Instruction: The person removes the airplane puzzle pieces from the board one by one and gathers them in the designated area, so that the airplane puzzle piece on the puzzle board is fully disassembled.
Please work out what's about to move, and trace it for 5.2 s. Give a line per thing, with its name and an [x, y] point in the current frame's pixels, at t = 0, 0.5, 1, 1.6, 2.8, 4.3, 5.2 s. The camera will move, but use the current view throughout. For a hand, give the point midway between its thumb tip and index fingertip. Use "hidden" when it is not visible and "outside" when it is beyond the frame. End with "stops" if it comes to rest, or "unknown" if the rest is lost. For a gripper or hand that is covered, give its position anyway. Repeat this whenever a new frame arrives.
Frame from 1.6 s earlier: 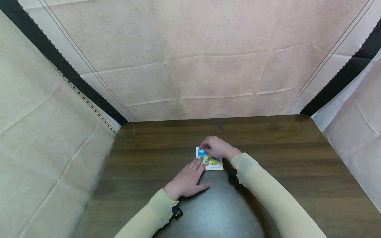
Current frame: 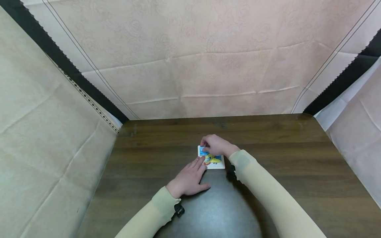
blue corner puzzle piece with white cloud: [202, 151] [202, 151] [203, 150] [203, 150] [202, 150] [204, 147] [219, 143]
right hand: [201, 150] [201, 150] [200, 149] [201, 148] [201, 149] [202, 147] [219, 142]

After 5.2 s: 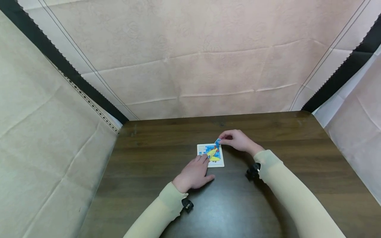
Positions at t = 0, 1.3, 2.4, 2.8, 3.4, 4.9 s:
blue corner puzzle piece with white cloud: [218, 141] [241, 144] [236, 144] [235, 144] [235, 145] hidden
right hand: [218, 141] [240, 140] [237, 140] [236, 141] [236, 142] [206, 147]

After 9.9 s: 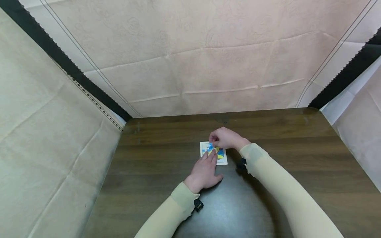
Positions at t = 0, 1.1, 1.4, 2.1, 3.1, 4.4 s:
blue edge puzzle piece with side tabs: [211, 145] [211, 145] [212, 143] [228, 141] [250, 142] [250, 142]
right hand: [210, 145] [212, 145] [212, 143] [228, 138] [250, 139] [249, 142]

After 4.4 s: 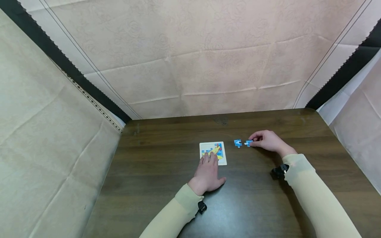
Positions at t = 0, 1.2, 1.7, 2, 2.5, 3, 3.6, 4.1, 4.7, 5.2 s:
right hand: [248, 143] [241, 133] [218, 145] stops

